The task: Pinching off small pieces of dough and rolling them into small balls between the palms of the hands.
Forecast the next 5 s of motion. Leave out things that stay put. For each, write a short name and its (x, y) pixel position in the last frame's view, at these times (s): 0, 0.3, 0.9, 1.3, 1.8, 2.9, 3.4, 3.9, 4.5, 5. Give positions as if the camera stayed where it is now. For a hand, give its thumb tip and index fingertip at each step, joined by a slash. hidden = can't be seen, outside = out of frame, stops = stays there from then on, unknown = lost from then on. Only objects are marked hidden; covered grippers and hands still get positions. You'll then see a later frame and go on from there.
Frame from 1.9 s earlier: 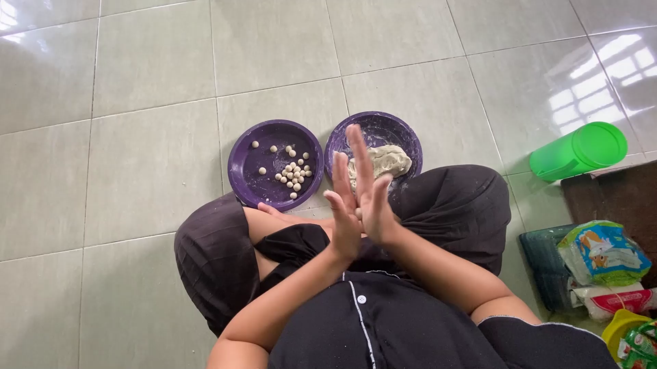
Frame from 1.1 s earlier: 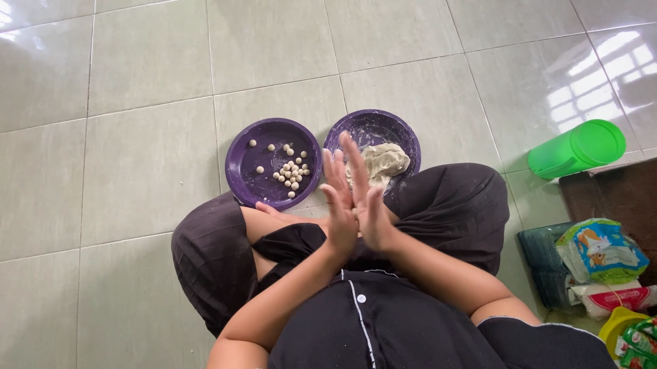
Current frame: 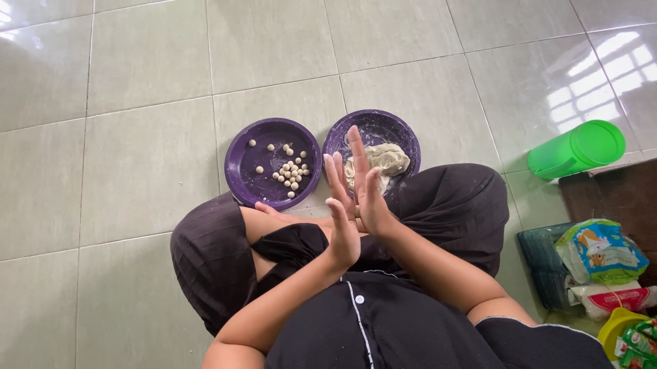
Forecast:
small white dough ball: hidden hidden hidden hidden hidden hidden hidden hidden (356, 161) (355, 187)
left hand: (324, 200)/(324, 156) (320, 197)/(320, 153) (313, 191)/(313, 157) (307, 188)/(306, 158) (303, 191)/(300, 167) (358, 181)/(355, 174) (371, 186)/(366, 180) (367, 180)/(365, 180) (365, 173)/(354, 160) (351, 189)/(350, 190)
right hand: (380, 170)/(348, 123) (375, 176)/(345, 129) (363, 189)/(336, 142) (372, 186)/(339, 141) (369, 174)/(345, 139) (375, 172)/(378, 171) (370, 172)/(371, 174) (373, 178)/(373, 175) (360, 160)/(361, 162) (352, 201)/(347, 178)

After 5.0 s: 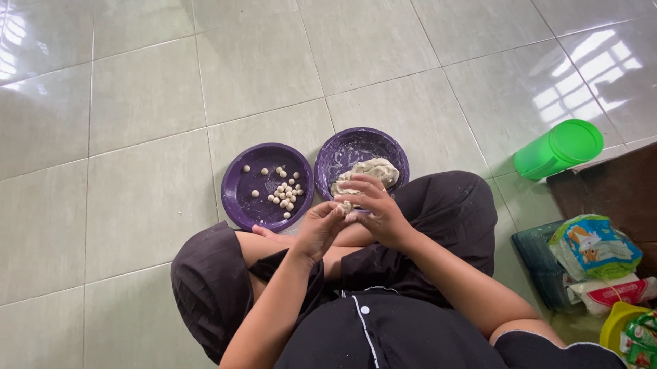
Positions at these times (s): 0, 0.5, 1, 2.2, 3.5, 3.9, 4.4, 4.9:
small white dough ball: (346, 207) (330, 225) hidden hidden (346, 226) (343, 225) (348, 226) hidden
left hand: (343, 209)/(342, 210) (319, 190)/(321, 174) (305, 193)/(297, 173) (306, 204)/(304, 177) (305, 215)/(304, 173) (302, 216)/(305, 172) (310, 212)/(312, 174) (308, 212)/(311, 175)
right hand: (343, 222)/(337, 199) (330, 229)/(319, 210) (328, 202)/(328, 161) (336, 208)/(324, 164) (353, 194)/(325, 151) (350, 188)/(319, 147) (364, 190)/(331, 150) (356, 204)/(327, 161)

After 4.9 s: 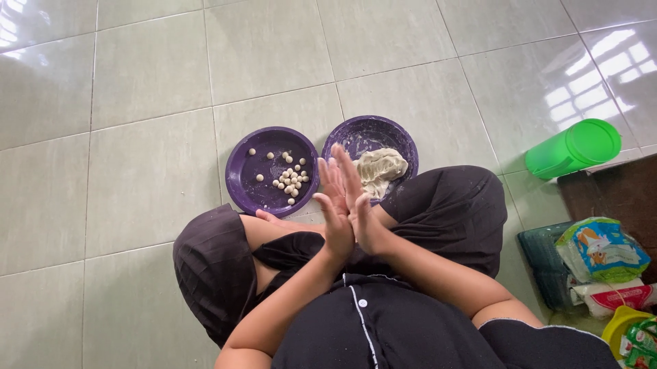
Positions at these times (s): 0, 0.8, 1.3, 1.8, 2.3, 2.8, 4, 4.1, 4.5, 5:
left hand: (317, 196)/(321, 160) (319, 197)/(323, 156) (315, 199)/(317, 154) (312, 192)/(305, 156) (311, 182)/(291, 161) (277, 172)/(263, 168) (373, 189)/(367, 189) (373, 190)/(368, 191) (371, 184)/(367, 184) (368, 172)/(363, 165)
right hand: (368, 190)/(339, 145) (376, 179)/(348, 139) (375, 185)/(349, 149) (360, 189)/(342, 155) (333, 170)/(329, 146) (298, 144)/(295, 137) (373, 182)/(372, 181) (373, 183)/(372, 183) (376, 179)/(375, 176) (371, 165)/(369, 162)

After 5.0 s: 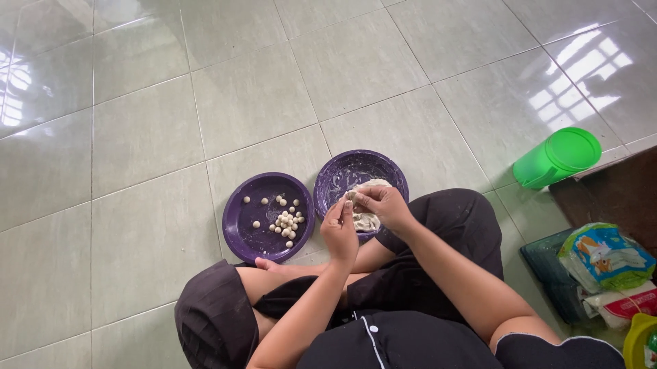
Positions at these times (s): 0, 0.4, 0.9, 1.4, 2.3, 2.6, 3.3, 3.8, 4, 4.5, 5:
small white dough ball: (350, 196) (346, 211) (340, 244) (333, 252) hidden hidden hidden hidden hidden hidden hidden
left hand: (354, 204)/(348, 198) (355, 221)/(346, 212) (343, 249)/(341, 243) (311, 224)/(313, 202) (328, 238)/(319, 212) (305, 234)/(298, 207) (322, 235)/(317, 208) (313, 234)/(315, 203) (321, 240)/(323, 207) (305, 239)/(307, 198) (298, 250)/(296, 205)
right hand: (357, 197)/(355, 193) (349, 212)/(357, 206) (342, 250)/(341, 238) (333, 247)/(324, 219) (354, 222)/(340, 178) (353, 230)/(336, 187) (344, 242)/(324, 192) (344, 251)/(322, 200) (362, 217)/(335, 177) (361, 224)/(332, 181) (354, 233)/(324, 188)

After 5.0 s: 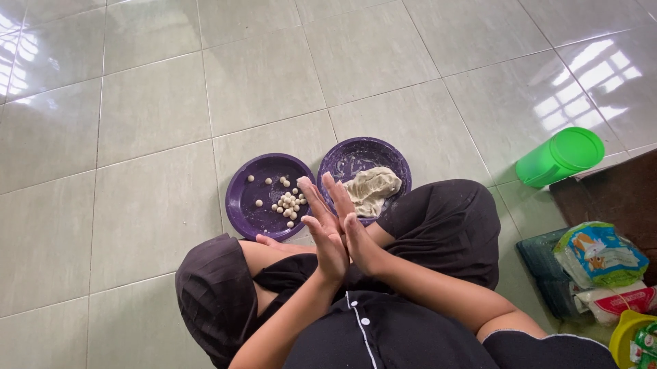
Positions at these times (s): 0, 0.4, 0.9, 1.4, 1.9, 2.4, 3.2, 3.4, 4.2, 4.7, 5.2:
small white dough ball: hidden (343, 239) (350, 225) (353, 227) hidden hidden hidden hidden hidden hidden hidden
left hand: (305, 220)/(305, 179) (299, 221)/(300, 179) (305, 216)/(313, 171) (313, 216)/(319, 171) (316, 207)/(323, 174) (296, 208)/(305, 172) (303, 180)/(288, 169) (275, 173)/(257, 171) (350, 193)/(351, 195) (353, 199)/(350, 200) (354, 189)/(349, 187)
right hand: (362, 206)/(334, 163) (364, 208)/(335, 164) (368, 188)/(335, 148) (369, 186)/(337, 149) (364, 186)/(341, 158) (359, 194)/(333, 166) (320, 159)/(306, 153) (305, 149)/(293, 148) (364, 198)/(361, 195) (362, 197)/(360, 195) (357, 192)/(358, 191)

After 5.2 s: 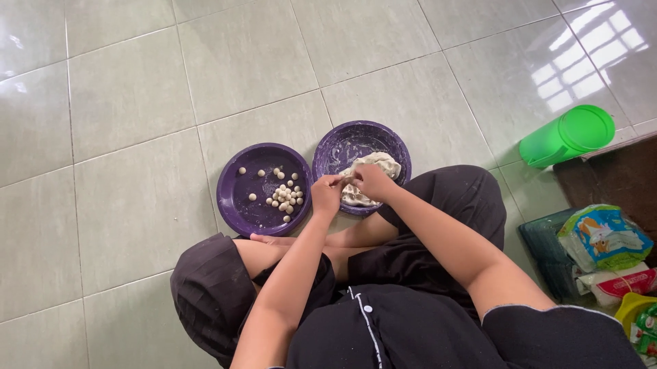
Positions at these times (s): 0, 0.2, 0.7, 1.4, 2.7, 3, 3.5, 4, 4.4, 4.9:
small white dough ball: (346, 179) (345, 173) (353, 191) hidden hidden hidden hidden hidden hidden hidden
left hand: (350, 184)/(344, 182) (348, 176)/(338, 169) (350, 199)/(354, 193) (315, 206)/(314, 188) (309, 212)/(320, 182) (312, 211)/(313, 179) (312, 209)/(331, 181) (316, 207)/(328, 176) (313, 205)/(318, 174) (313, 215)/(312, 179)
right hand: (353, 187)/(354, 185) (356, 182)/(351, 176) (351, 195)/(359, 174) (342, 231)/(327, 225) (370, 184)/(349, 147) (366, 179)/(340, 154) (360, 222)/(343, 182) (360, 218)/(345, 178) (355, 221)/(334, 177) (377, 188)/(350, 155)

